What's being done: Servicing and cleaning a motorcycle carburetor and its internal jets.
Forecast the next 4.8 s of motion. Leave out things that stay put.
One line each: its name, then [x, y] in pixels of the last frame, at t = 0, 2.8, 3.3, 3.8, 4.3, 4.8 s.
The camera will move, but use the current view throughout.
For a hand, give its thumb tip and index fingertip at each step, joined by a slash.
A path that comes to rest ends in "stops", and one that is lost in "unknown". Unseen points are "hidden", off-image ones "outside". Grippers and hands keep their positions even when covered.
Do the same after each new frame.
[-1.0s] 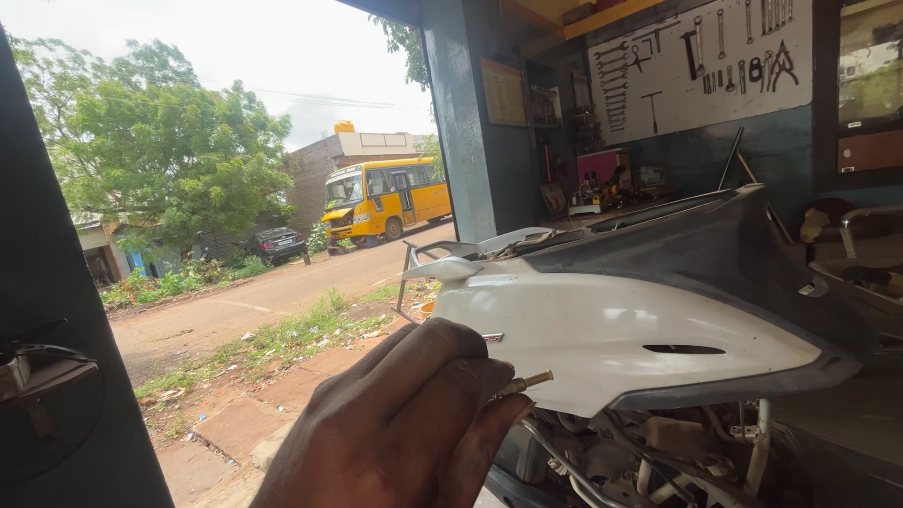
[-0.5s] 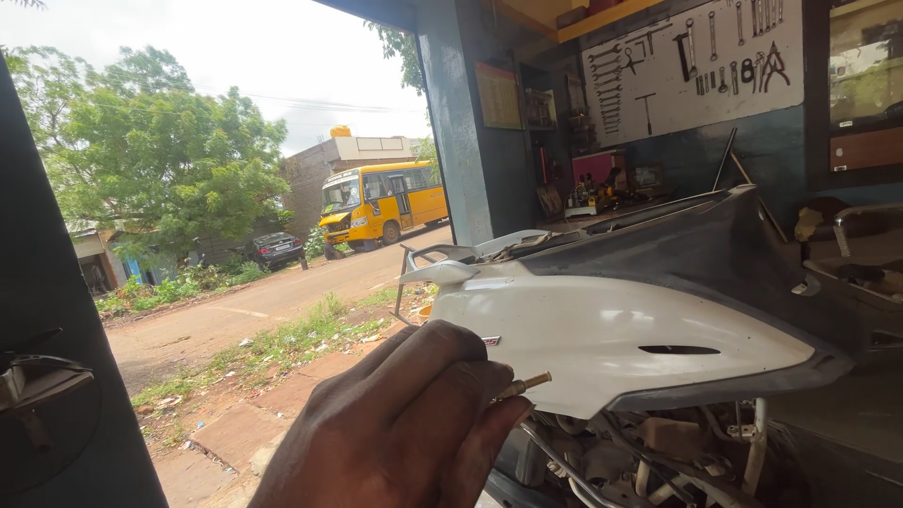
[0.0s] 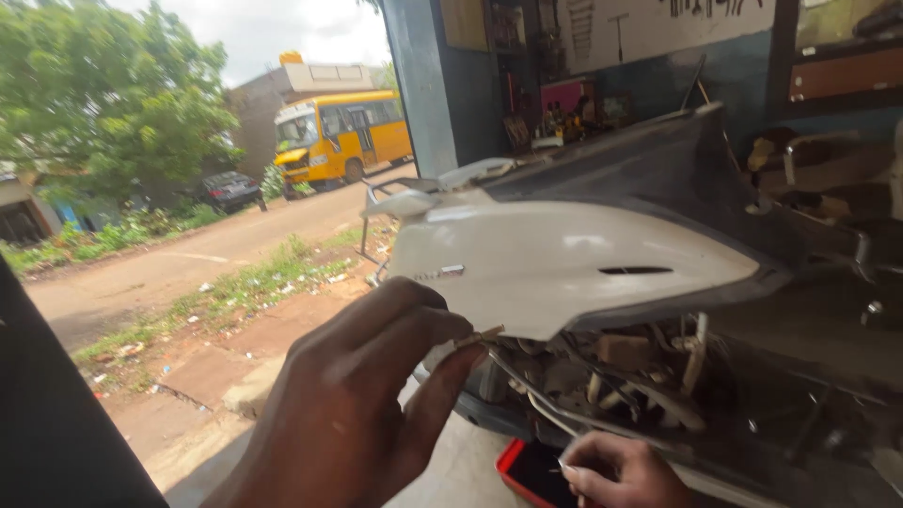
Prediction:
small brass carburetor jet: [483, 336] hidden [603, 416] [606, 432] [602, 436] hidden
left hand: [472, 363]/[463, 348] [605, 495]/[596, 499] [596, 470]/[587, 477] [588, 457]/[582, 464] stops
right hand: [571, 496]/[571, 494] outside [607, 421]/[624, 417] [607, 441]/[623, 441] [604, 447]/[619, 443] outside

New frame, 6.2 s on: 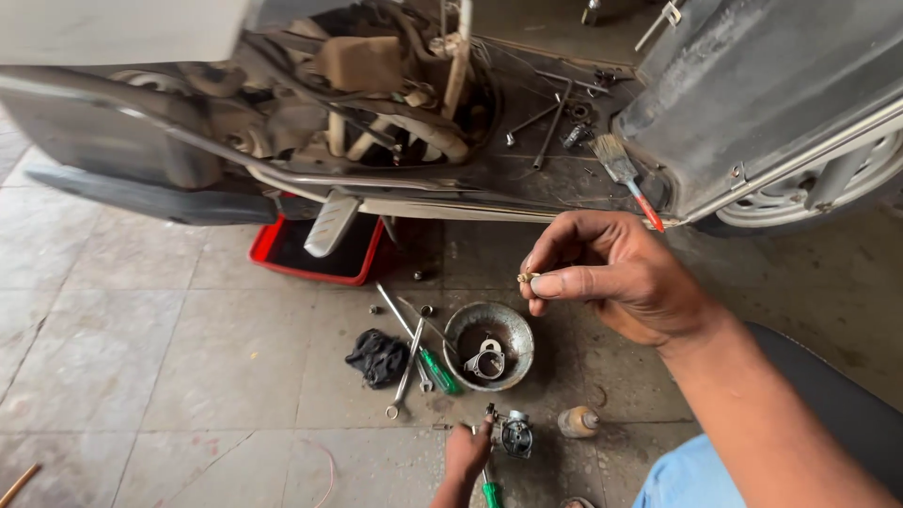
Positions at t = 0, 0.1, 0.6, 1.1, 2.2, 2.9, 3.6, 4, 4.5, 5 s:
small brass carburetor jet: [528, 278] [539, 263] [550, 273] [552, 278] [452, 313] [447, 315] hidden hidden hidden hidden
metal carburetor body: [511, 433] [511, 433] [510, 422] [529, 419] [243, 348] [193, 347] [306, 352] [363, 374] [357, 375] [354, 375]
left hand: [493, 421]/[475, 432] [490, 411]/[479, 431] [503, 408]/[494, 420] [509, 389]/[506, 402] [390, 304]/[379, 316] [389, 308]/[373, 314] [395, 307]/[383, 316] stops
right hand: [550, 284]/[536, 269] [561, 272]/[550, 256] [567, 279]/[546, 261] [565, 281]/[548, 272] [469, 322]/[468, 307] [450, 328]/[460, 310] [443, 320]/[468, 311] [441, 328]/[474, 320] stops

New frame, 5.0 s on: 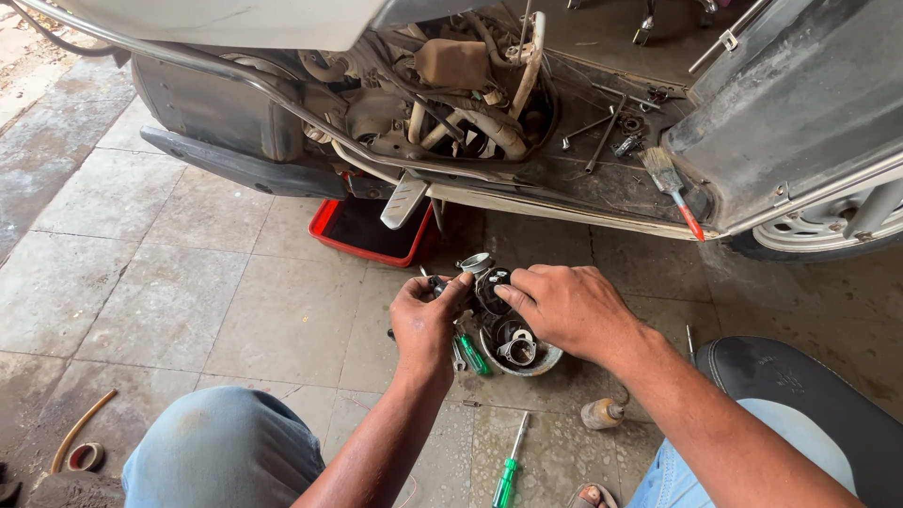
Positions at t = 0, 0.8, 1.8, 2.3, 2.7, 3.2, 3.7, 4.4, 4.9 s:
metal carburetor body: [480, 286] [482, 288] [475, 287] [450, 279] [441, 273] [443, 273] [448, 270] [461, 274] [473, 274]
green-handled flat screwdriver: [512, 460] [512, 460] [512, 460] [512, 460] [512, 460] hidden hidden [485, 444] [512, 458]
left hand: [463, 274]/[449, 281] [467, 275]/[453, 281] [463, 274]/[448, 282] [408, 253]/[425, 270] [397, 249]/[417, 266] [399, 247]/[415, 261] [405, 245]/[414, 260] [417, 245]/[434, 263] [431, 242]/[446, 261]
right hand: [500, 294]/[528, 296] [500, 295]/[525, 294] [501, 297]/[517, 293] [503, 368]/[523, 388] unknown

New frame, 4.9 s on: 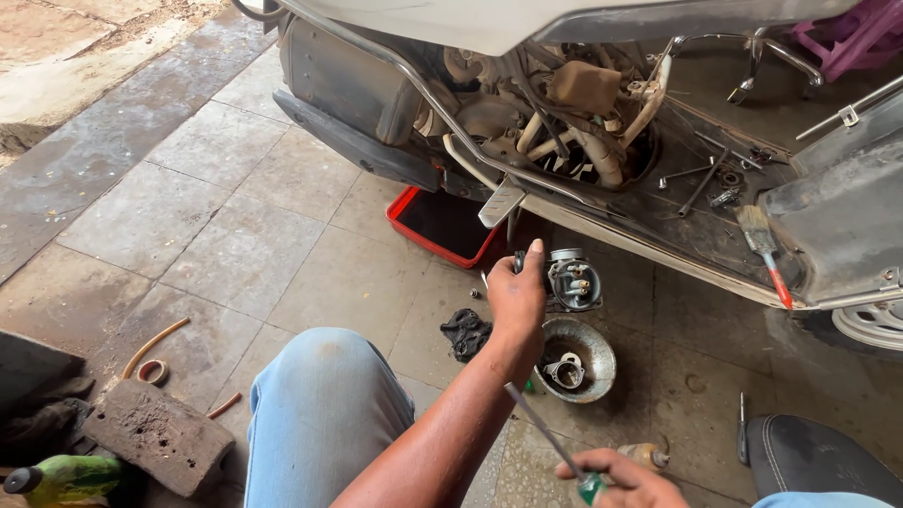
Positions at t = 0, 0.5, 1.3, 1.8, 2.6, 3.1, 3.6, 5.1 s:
metal carburetor body: [567, 281] [574, 281] [583, 298] [590, 305] [589, 305] [594, 305] [600, 308] [597, 295]
green-handled flat screwdriver: [571, 464] [561, 474] [717, 393] [699, 393] [677, 401] [674, 417] [669, 426] [656, 403]
left hand: [535, 242]/[541, 264] [539, 241]/[550, 262] [569, 249]/[553, 267] [586, 259]/[564, 269] [588, 268]/[561, 273] [597, 273]/[571, 272] [600, 273]/[575, 274] [588, 263]/[567, 260]
right hand: [592, 475]/[578, 462] [588, 483]/[558, 482] [732, 434]/[716, 385] [719, 431]/[701, 391] [676, 436]/[673, 384] [665, 427]/[669, 409] [658, 443]/[664, 411] [660, 421]/[656, 431]

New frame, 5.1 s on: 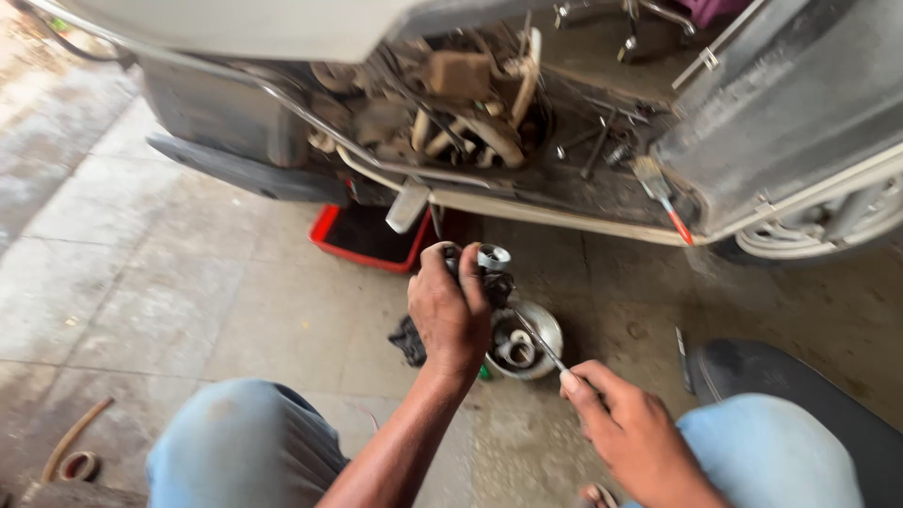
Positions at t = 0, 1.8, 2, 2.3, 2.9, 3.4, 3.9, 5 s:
metal carburetor body: [490, 279] hidden [416, 193] [408, 192] [412, 205] [415, 206] [416, 206] [421, 210]
green-handled flat screwdriver: [562, 368] hidden hidden [518, 244] [486, 278] [483, 280] [478, 285] [475, 294]

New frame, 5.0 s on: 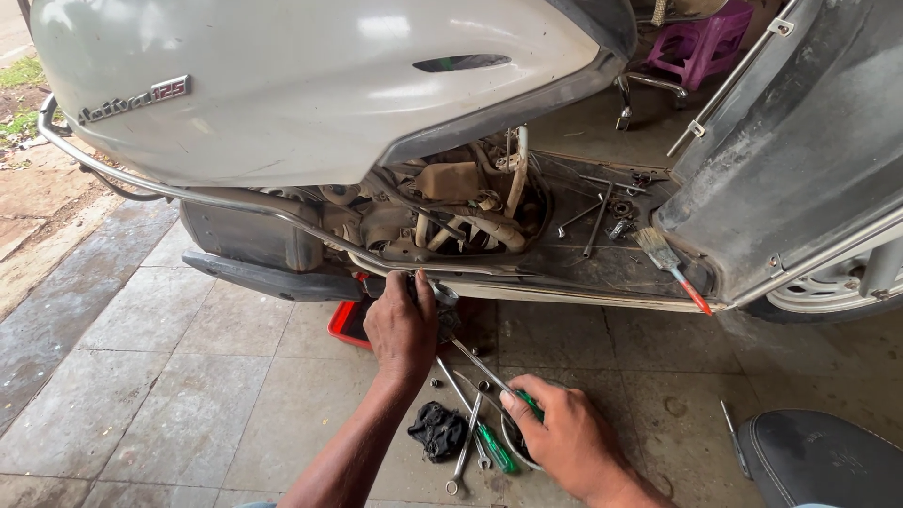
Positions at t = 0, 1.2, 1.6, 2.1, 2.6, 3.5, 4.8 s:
metal carburetor body: [440, 310] [461, 324] [469, 337] [469, 337] [463, 336] [469, 341] [470, 342]
green-handled flat screwdriver: [504, 387] hidden outside outside stops
left hand: [422, 275]/[408, 291] [426, 280]/[427, 296] [437, 290]/[443, 308] stops
right hand: [505, 394]/[510, 399] outside outside outside [550, 448]/[547, 437] [551, 450]/[545, 439] [549, 452]/[552, 449]

